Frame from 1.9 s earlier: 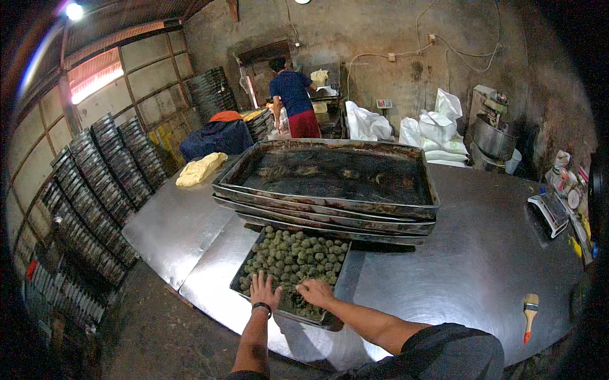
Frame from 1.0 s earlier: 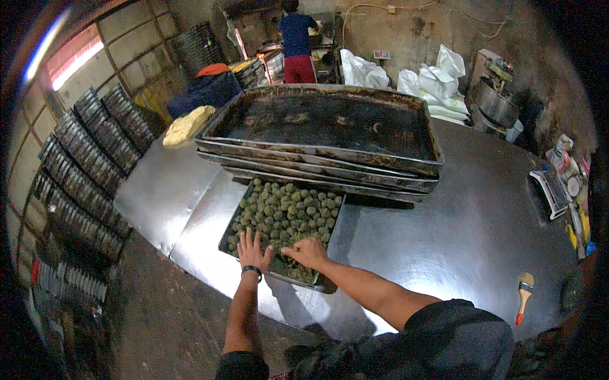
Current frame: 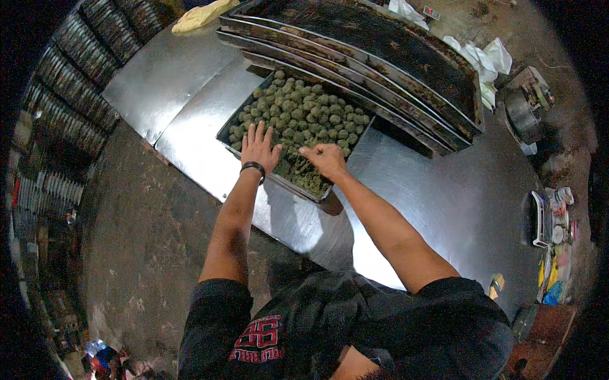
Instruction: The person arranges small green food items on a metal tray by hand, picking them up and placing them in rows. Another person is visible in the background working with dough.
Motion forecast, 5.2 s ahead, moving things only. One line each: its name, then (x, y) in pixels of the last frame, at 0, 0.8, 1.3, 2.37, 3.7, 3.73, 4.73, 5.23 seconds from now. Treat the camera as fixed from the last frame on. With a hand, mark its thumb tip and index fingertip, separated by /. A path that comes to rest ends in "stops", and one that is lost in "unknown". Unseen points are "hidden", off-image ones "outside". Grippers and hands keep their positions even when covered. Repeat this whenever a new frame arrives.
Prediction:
green filling ball: hidden (321, 164) (352, 132) hidden hidden hidden hidden hidden
left hand: (277, 146)/(269, 128) (286, 152)/(282, 133) (288, 155)/(284, 136) (282, 155)/(270, 130) (278, 154)/(268, 132) (278, 154)/(268, 132) (286, 162)/(291, 140) (276, 164)/(284, 143)
right hand: (301, 152)/(314, 156) (330, 145)/(322, 155) (363, 121)/(358, 126) (305, 188)/(299, 183) (300, 175)/(297, 165) (300, 176)/(298, 166) (317, 180)/(321, 172) (304, 163)/(316, 168)

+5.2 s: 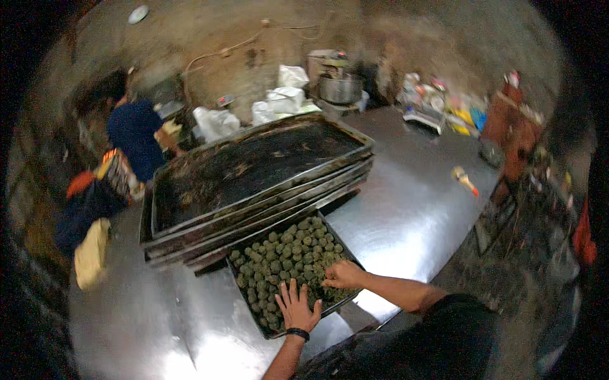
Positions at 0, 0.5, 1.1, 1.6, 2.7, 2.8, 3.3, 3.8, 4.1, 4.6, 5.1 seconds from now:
green filling ball: hidden hidden hidden hidden hidden hidden hidden hidden (336, 279) (331, 265) (298, 216)
left hand: (320, 301)/(305, 287) (297, 295)/(279, 292) (303, 295)/(280, 297) (314, 294)/(292, 288) outside outside (495, 331)/(494, 332) outside outside outside outside
right hand: (327, 282)/(333, 276) (333, 289)/(325, 284) (338, 284)/(328, 279) (332, 272)/(328, 263) (324, 281)/(326, 275) (330, 284)/(328, 271) (296, 266)/(291, 268) (308, 254)/(308, 255) (325, 272)/(323, 275) (322, 256)/(324, 263) (300, 205)/(299, 204)

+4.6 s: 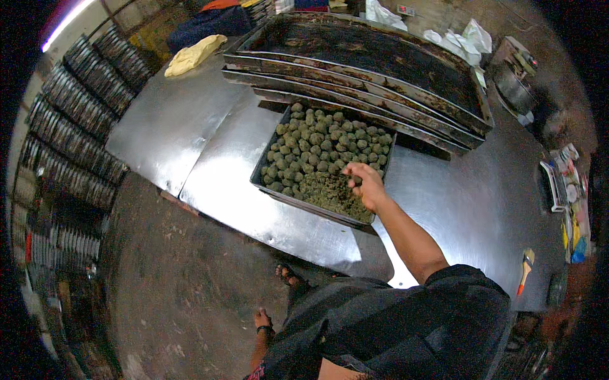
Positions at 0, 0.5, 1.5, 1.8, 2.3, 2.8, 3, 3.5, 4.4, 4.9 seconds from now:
green filling ball: (356, 179) (368, 118) hidden hidden hidden hidden hidden hidden hidden hidden
left hand: (259, 305)/(264, 311) (223, 272)/(226, 281) (308, 340)/(317, 343) (301, 343)/(308, 343) (298, 351)/(303, 351) (307, 358)/(313, 359) (310, 357)/(317, 357) (307, 351)/(312, 351) stops
right hand: (356, 164)/(352, 171) (376, 108)/(379, 110) (349, 190)/(348, 184) (344, 179)/(342, 180) (343, 170)/(341, 161) (340, 190)/(341, 179) (343, 188)/(344, 178) (343, 181)/(342, 173) (343, 191)/(344, 184) (338, 200)/(347, 192)

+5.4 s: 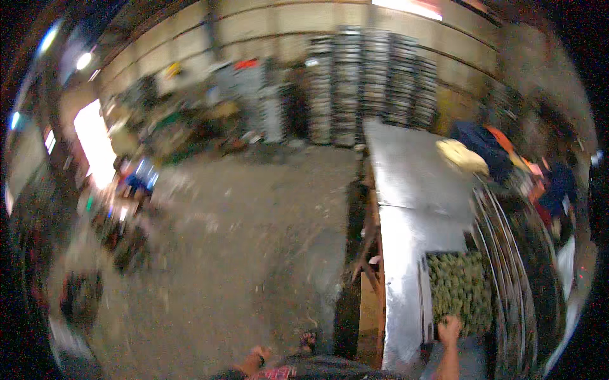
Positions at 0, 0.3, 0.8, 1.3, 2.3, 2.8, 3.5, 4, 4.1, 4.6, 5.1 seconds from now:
left hand: (272, 342)/(268, 346) (291, 321)/(286, 324) (309, 299)/(303, 301) (337, 275)/(332, 276) (322, 313)/(316, 312) (321, 301)/(315, 300) (345, 289)/(342, 288) (348, 265)/(344, 261) (373, 253)/(371, 246) (438, 277)/(444, 270) (438, 280)/(444, 274)
right hand: (441, 324)/(445, 320) (434, 324)/(436, 319) (436, 330)/(441, 323) (446, 316)/(442, 329) (446, 309)/(441, 313) (452, 314)/(446, 317) (465, 310)/(455, 315) (464, 314)/(453, 317) (458, 316)/(446, 321) (461, 315)/(451, 322) (493, 289)/(482, 297)

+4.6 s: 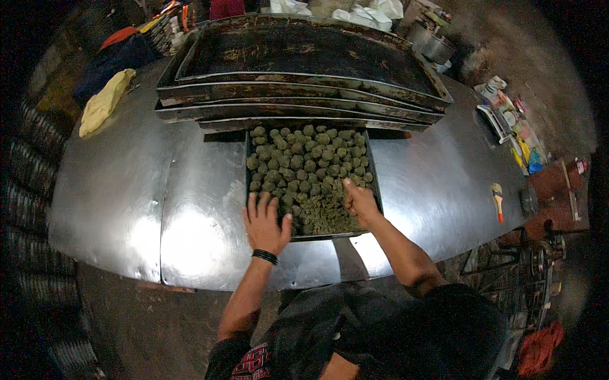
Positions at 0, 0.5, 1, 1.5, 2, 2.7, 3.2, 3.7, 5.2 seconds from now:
green filling ball: hidden hidden hidden hidden (334, 180) (332, 190) (322, 198) (324, 196) (317, 207)
left hand: (289, 215)/(277, 201) (294, 215)/(281, 200) (283, 211)/(263, 194) (280, 212)/(255, 194) (305, 189)/(296, 182) (322, 178)/(322, 183) (317, 185)/(318, 187) (318, 182)/(325, 196) (291, 193)/(319, 191)
right hand: (346, 181)/(348, 193) (332, 129)/(331, 145) (342, 198)/(332, 185) (335, 220)/(332, 217) (334, 181)/(329, 172) (331, 194)/(330, 183) (335, 188)/(337, 186) (336, 178)/(340, 190) (349, 179)/(346, 189)

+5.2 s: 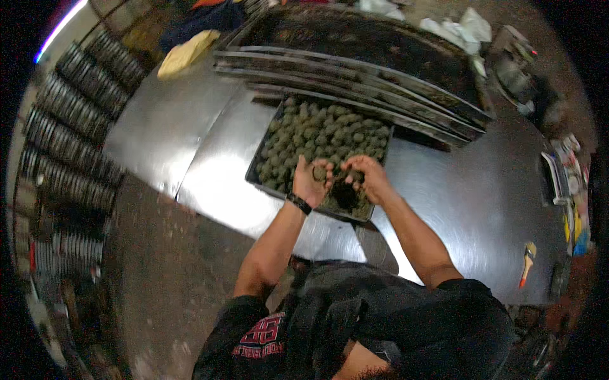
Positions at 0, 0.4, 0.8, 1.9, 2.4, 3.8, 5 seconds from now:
green filling ball: (319, 174) (317, 173) (309, 174) (364, 209) (351, 162) hidden hidden
green filling ball: (356, 176) (353, 181) (350, 186) (410, 203) hidden hidden hidden
left hand: (299, 153)/(325, 160) (309, 152)/(318, 163) (307, 151)/(310, 166) (356, 185)/(363, 200) (341, 136)/(354, 152) (323, 176)/(316, 173) (277, 157)/(276, 152)
right hand: (355, 158)/(351, 168) (356, 152)/(354, 171) (357, 167)/(351, 177) (413, 180)/(407, 193) (386, 137)/(386, 153) (413, 180)/(411, 198) (349, 194)/(349, 172)

